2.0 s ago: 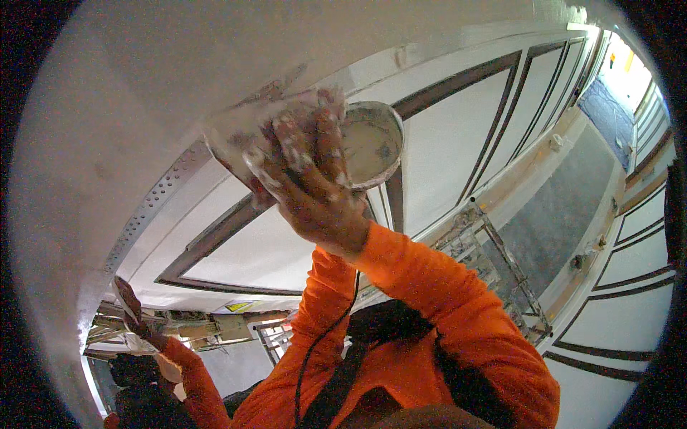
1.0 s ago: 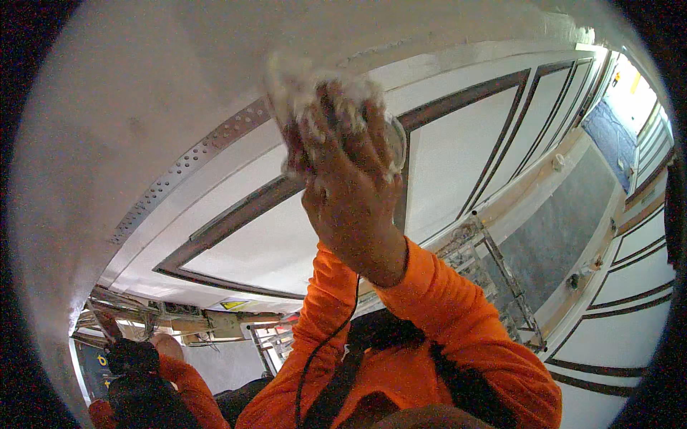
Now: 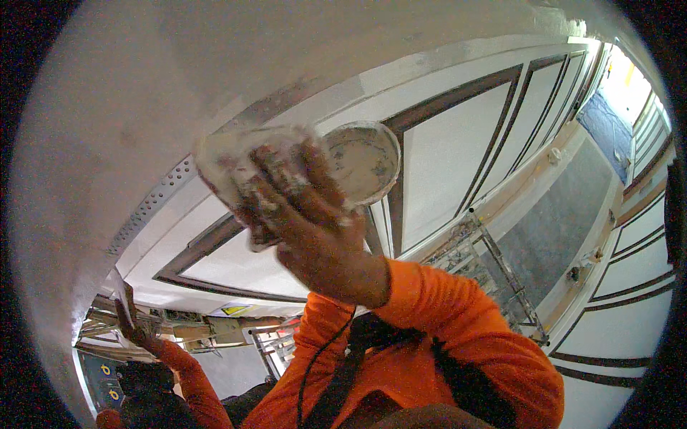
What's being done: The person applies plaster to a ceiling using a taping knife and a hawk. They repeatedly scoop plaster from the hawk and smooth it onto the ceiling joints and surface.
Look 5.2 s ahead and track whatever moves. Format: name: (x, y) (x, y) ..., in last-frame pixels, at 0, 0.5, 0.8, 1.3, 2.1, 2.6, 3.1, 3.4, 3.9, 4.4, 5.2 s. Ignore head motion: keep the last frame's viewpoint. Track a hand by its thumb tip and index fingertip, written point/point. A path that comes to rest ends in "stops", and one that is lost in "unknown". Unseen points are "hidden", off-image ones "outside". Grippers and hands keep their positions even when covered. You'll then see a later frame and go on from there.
plaster-coated flat putty blade: (255, 172) (358, 101) (363, 66) (493, 48) (480, 33) (348, 89) (324, 116) (343, 83) (418, 89) (476, 75) (443, 79)
round plaster bowl: (360, 163) (363, 175) (378, 161) (426, 117) (373, 167) (337, 202) (368, 181) (353, 181) (363, 169) (369, 162) (370, 164)
left hand: (314, 189)/(324, 160) (330, 183)/(338, 156) (343, 176)/(349, 154) (394, 137)/(393, 118) (379, 160)/(388, 139) (307, 213)/(316, 183) (314, 208)/(324, 184) (315, 199)/(326, 174) (322, 192)/(331, 166) (330, 183)/(343, 158) (339, 177)/(353, 155)
right hand: (274, 226)/(242, 187) (375, 149)/(358, 122) (395, 107)/(363, 97) (524, 67)/(512, 55) (472, 86)/(486, 37) (315, 151)/(292, 104) (305, 157)/(301, 100) (349, 129)/(340, 98) (407, 111)/(399, 86) (462, 86)/(464, 67) (439, 92)/(456, 61)

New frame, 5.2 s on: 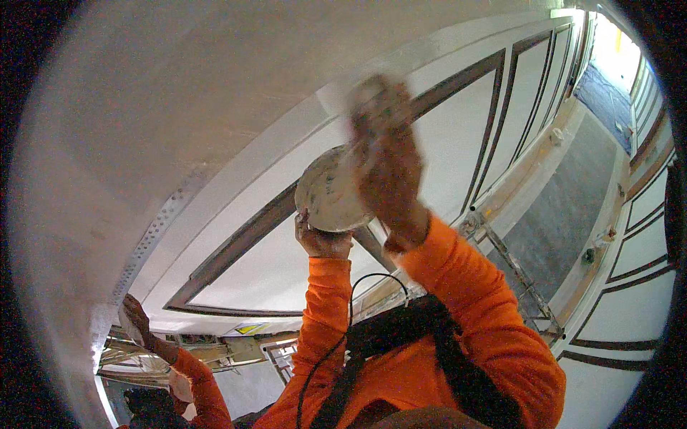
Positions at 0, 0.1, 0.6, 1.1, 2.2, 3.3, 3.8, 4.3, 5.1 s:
plaster-coated flat putty blade: (370, 97) (445, 61) (342, 163) (210, 238) (231, 247) (408, 209) (486, 184) (516, 152) (523, 122)
round plaster bowl: (335, 190) (333, 193) (312, 205) (285, 214) (292, 205) (297, 239) (444, 176) (494, 132) (490, 122)
left hand: (303, 209)/(318, 182) (297, 216)/(310, 190) (281, 237)/(291, 209) (252, 252)/(257, 226) (253, 251)/(261, 221) (267, 279)/(268, 245) (407, 191)/(409, 170) (469, 142)/(465, 125) (464, 131)/(460, 115)
right hand: (372, 112)/(379, 73) (414, 78)/(423, 46) (309, 188)/(334, 142) (210, 254)/(205, 217) (255, 270)/(226, 257) (418, 223)/(408, 210) (500, 183)/(486, 158) (530, 162)/(523, 157) (537, 137)/(536, 120)

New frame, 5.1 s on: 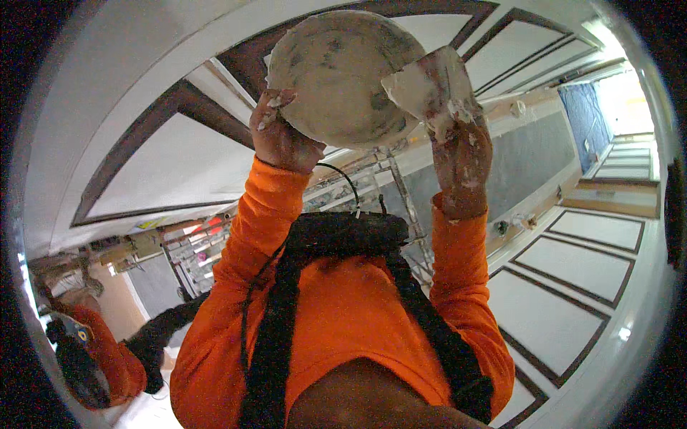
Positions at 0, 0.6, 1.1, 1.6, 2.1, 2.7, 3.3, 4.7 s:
plaster-coated flat putty blade: (432, 91) (341, 139) (411, 114) (356, 93) (337, 167) (281, 120) (306, 88) (326, 101)
round plaster bowl: (346, 80) (306, 95) (271, 89) (279, 121) (279, 127) (292, 129) (297, 124) (277, 96)
left hand: (277, 94)/(302, 59) (246, 97)/(277, 72) (199, 113)/(229, 72) (266, 143)/(255, 97) (251, 125)/(266, 98) (233, 119)/(260, 94) (234, 117)/(265, 86) (243, 100)/(250, 72)
right hand: (443, 121)/(456, 97) (360, 169)/(347, 153) (401, 167)/(399, 145) (379, 110)/(358, 95) (324, 124)/(316, 115) (290, 143)/(260, 126) (318, 113)/(293, 95) (345, 105)/(331, 99)

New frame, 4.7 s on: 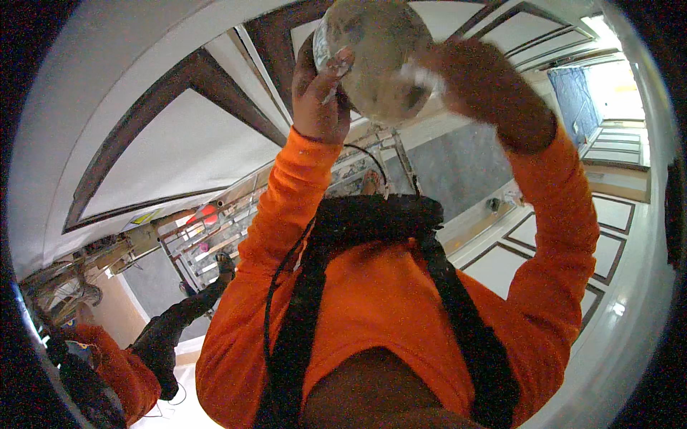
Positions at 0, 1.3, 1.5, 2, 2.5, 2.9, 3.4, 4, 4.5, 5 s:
plaster-coated flat putty blade: (413, 73) (547, 43) (610, 31) hidden outside outside hidden outside hidden outside
round plaster bowl: (375, 59) (483, 26) (516, 3) outside outside outside outside (324, 12) (220, 9) (250, 57)
left hand: (342, 55)/(334, 29) (451, 9)/(463, 3) outside outside outside outside outside (205, 48)/(238, 14) (204, 57)/(232, 20) (213, 58)/(241, 19)
right hand: (434, 79)/(418, 71) (568, 69)/(563, 47) (584, 23)/(601, 27) unknown

